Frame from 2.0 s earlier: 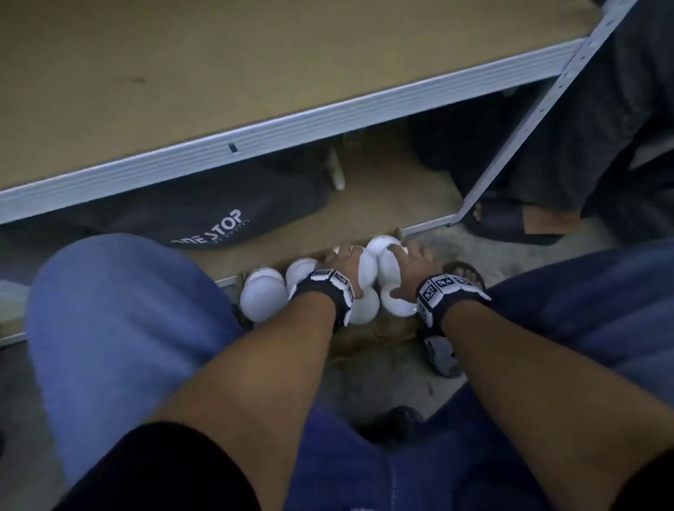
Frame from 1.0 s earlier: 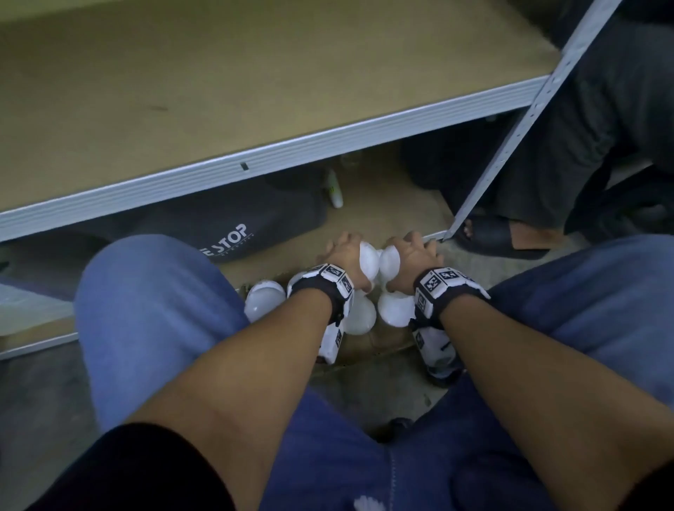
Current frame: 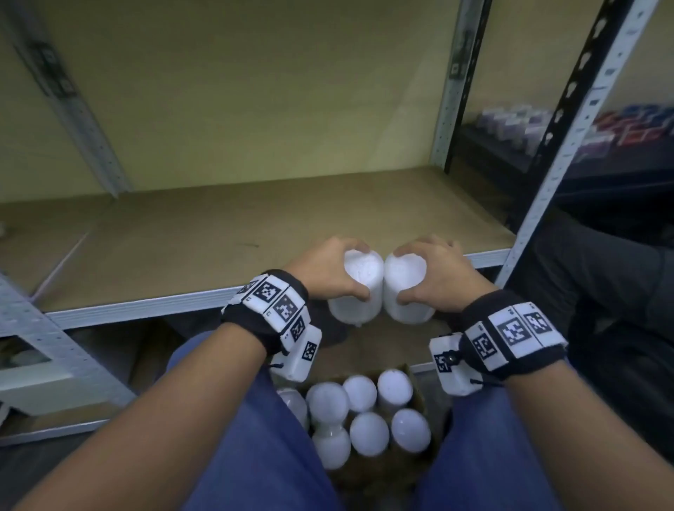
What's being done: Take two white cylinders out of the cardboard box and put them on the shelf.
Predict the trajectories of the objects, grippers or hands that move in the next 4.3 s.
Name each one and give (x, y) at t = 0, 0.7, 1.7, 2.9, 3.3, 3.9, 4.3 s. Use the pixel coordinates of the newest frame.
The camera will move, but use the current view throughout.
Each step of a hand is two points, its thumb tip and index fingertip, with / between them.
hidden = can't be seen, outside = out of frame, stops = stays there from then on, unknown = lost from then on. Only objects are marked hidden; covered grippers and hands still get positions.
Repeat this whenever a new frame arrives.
white cylinder: (356, 287) (341, 245) (345, 230) (363, 186) (363, 174) (359, 168) (354, 169)
white cylinder: (406, 288) (382, 240) (383, 232) (384, 183) (384, 172) (387, 165) (389, 166)
left hand: (369, 296)/(369, 252) (357, 243)/(349, 213) (343, 221)/(353, 221) (356, 174)/(363, 177) (358, 162)/(366, 163) (356, 154)/(358, 148) (356, 185)/(355, 174)
right hand: (396, 300)/(392, 256) (371, 237)/(375, 215) (386, 221)/(381, 221) (391, 170)/(386, 174) (388, 159)/(384, 161) (391, 162)/(395, 150) (383, 190)/(383, 180)

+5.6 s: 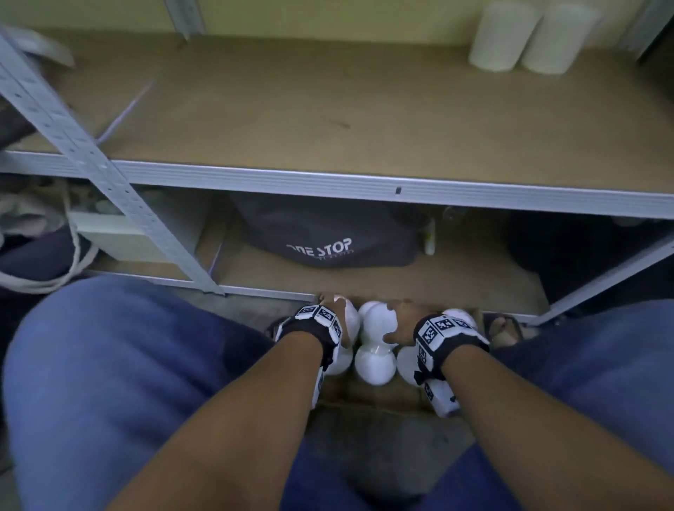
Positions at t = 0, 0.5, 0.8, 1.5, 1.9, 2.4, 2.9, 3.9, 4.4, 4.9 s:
white cylinder: (342, 319) (341, 321) (347, 321) (375, 255) (389, 187) (389, 136) (390, 137) (387, 107) (389, 85) (391, 70)
white cylinder: (381, 323) (381, 325) (382, 320) (428, 249) (470, 174) (458, 133) (453, 135) (445, 104) (439, 82) (434, 66)
left hand: (345, 356)/(343, 303) (346, 349)/(347, 302) (353, 346)/(350, 301) (384, 275)/(389, 221) (416, 200)/(420, 112) (425, 126)/(407, 89) (418, 125)/(407, 107) (401, 85)/(407, 85) (393, 62)/(404, 63) (393, 44)/(401, 47)
right hand: (385, 334)/(390, 307) (368, 349)/(380, 301) (377, 345)/(380, 302) (423, 276)/(426, 213) (464, 196)/(485, 99) (453, 137)/(474, 89) (459, 131)/(466, 107) (463, 91)/(456, 83) (456, 66)/(448, 59) (449, 49)/(443, 45)

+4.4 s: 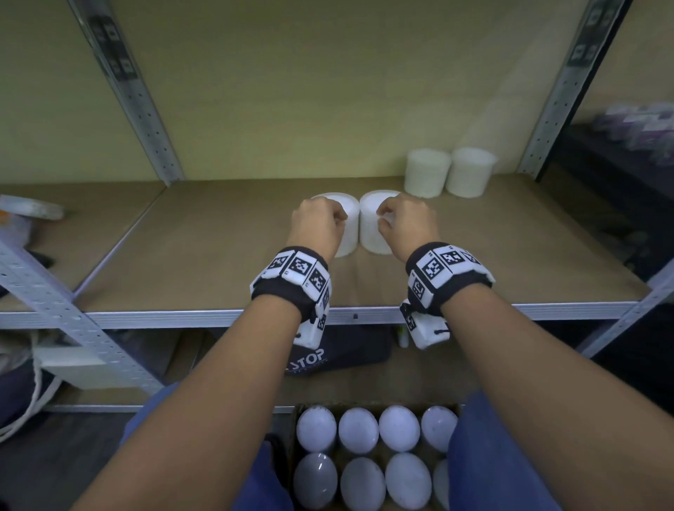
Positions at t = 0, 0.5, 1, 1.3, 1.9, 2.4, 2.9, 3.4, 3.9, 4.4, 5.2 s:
white cylinder: (339, 222) (340, 207) (344, 191) (348, 182) (350, 174) (342, 174) stops
white cylinder: (378, 221) (374, 206) (375, 189) (375, 180) (375, 174) (383, 173) stops
white cylinder: (409, 480) (409, 480) (409, 480) (409, 480) (409, 480) (409, 480) (409, 480) (409, 480) (409, 481) (410, 487) (424, 389)
white cylinder: (442, 484) (442, 484) (442, 484) (442, 484) (442, 484) (442, 484) (442, 484) (442, 484) (450, 488) (450, 492) (471, 391)
left hand: (336, 218)/(346, 216) (337, 199)/(344, 199) (342, 180)/(348, 181) (343, 171)/(350, 170) (346, 162)/(350, 161) (350, 205)/(350, 188) (367, 326)/(366, 323) (402, 458)/(395, 434) (421, 493)/(415, 449) (420, 492)/(424, 453) (442, 430)/(442, 373)
right hand: (387, 217)/(380, 208) (381, 199)/(377, 194) (383, 178)/(377, 174) (383, 168)/(378, 166) (381, 171)/(380, 160) (388, 221)/(387, 207) (407, 324)/(403, 325) (457, 446)/(457, 436) (443, 482)/(446, 450) (442, 500)/(444, 454) (474, 428)/(471, 365)

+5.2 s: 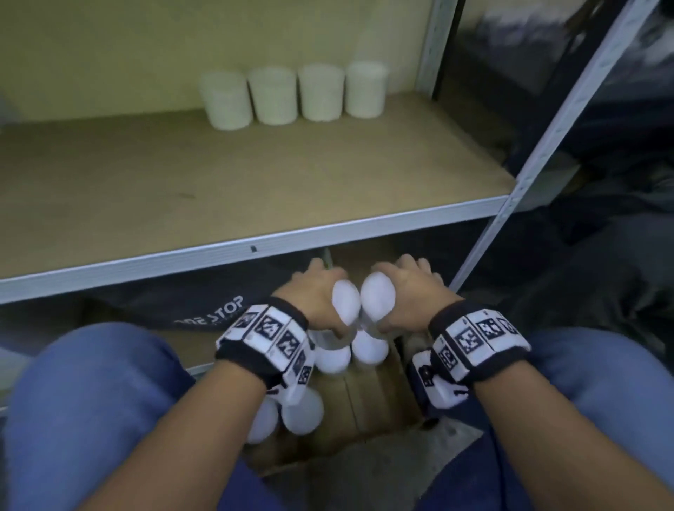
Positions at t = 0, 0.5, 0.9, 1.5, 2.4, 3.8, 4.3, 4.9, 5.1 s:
white cylinder: (339, 310) (272, 239) (234, 189) (230, 190) (220, 186) (134, 131) (130, 114) (131, 106) (118, 104)
white cylinder: (380, 302) (334, 222) (285, 175) (273, 181) (277, 178) (172, 121) (166, 106) (163, 100) (169, 100)
left hand: (347, 337)/(348, 288) (274, 254)/(271, 178) (236, 192)/(215, 139) (227, 184)/(220, 161) (205, 186)/(218, 173) (103, 115)/(112, 111) (98, 95)/(110, 92) (117, 98)/(107, 73) (118, 109)/(116, 92)
right hand: (376, 329)/(373, 276) (318, 245)/(312, 178) (257, 182)/(265, 141) (258, 178)/(263, 153) (276, 175)/(261, 169) (162, 107)/(157, 106) (155, 91)/(151, 90) (162, 87)/(157, 74) (188, 116)/(190, 116)

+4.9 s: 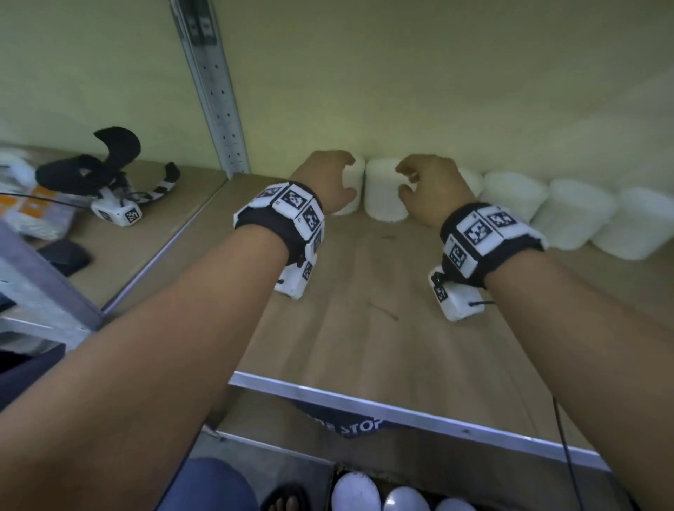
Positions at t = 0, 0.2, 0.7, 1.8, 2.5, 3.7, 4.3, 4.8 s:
white cylinder: outside outside outside outside outside outside (484, 381) (488, 379)
white cylinder: outside outside outside outside outside outside (575, 403) (582, 405)
left hand: (353, 187)/(350, 158) (362, 210)/(361, 187) (499, 429)/(490, 403) outside outside outside/(511, 480) (552, 438)/(512, 349) (532, 432)/(524, 387)
right hand: (402, 186)/(398, 168) (432, 233)/(426, 227) (561, 448)/(539, 423) outside outside outside (600, 455)/(604, 377) (623, 454)/(619, 408)

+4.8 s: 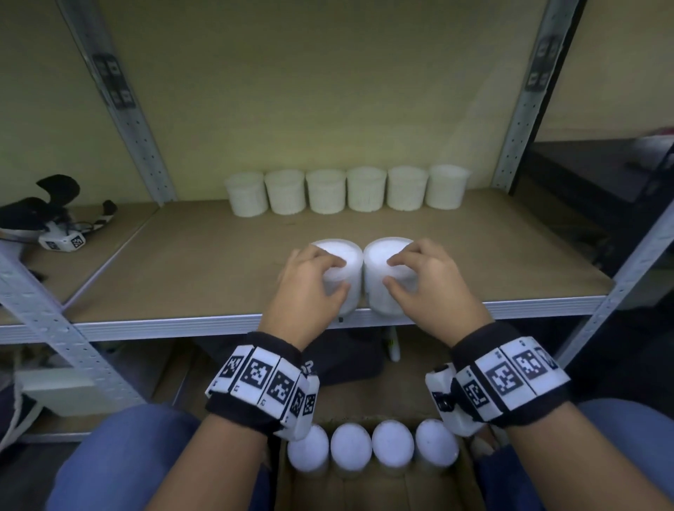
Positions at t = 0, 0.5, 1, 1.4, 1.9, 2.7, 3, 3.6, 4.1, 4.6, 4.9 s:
white cylinder: (338, 275) (337, 273) (368, 253) (408, 234) (423, 219) (427, 207) (420, 204) (420, 204) hidden hidden hidden
white cylinder: (389, 275) (390, 272) (418, 253) (449, 234) (460, 217) (459, 206) (466, 207) (466, 207) hidden hidden hidden
left hand: (345, 280)/(342, 262) (335, 275)/(345, 269) (371, 245)/(380, 237) (407, 225)/(415, 218) (421, 208)/(430, 203) (421, 199)/(428, 191) (439, 218)/(433, 197) (432, 394)/(434, 397) (399, 462)/(398, 430) (402, 461)/(405, 425) (399, 466)/(409, 428)
right hand: (387, 277)/(390, 261) (393, 275)/(390, 267) (420, 250)/(419, 241) (453, 227)/(453, 221) (465, 209)/(464, 207) (468, 199)/(462, 194) (471, 226)/(467, 214) (465, 407)/(458, 411) (436, 444)/(437, 419) (434, 453)/(428, 420) (437, 466)/(431, 426)

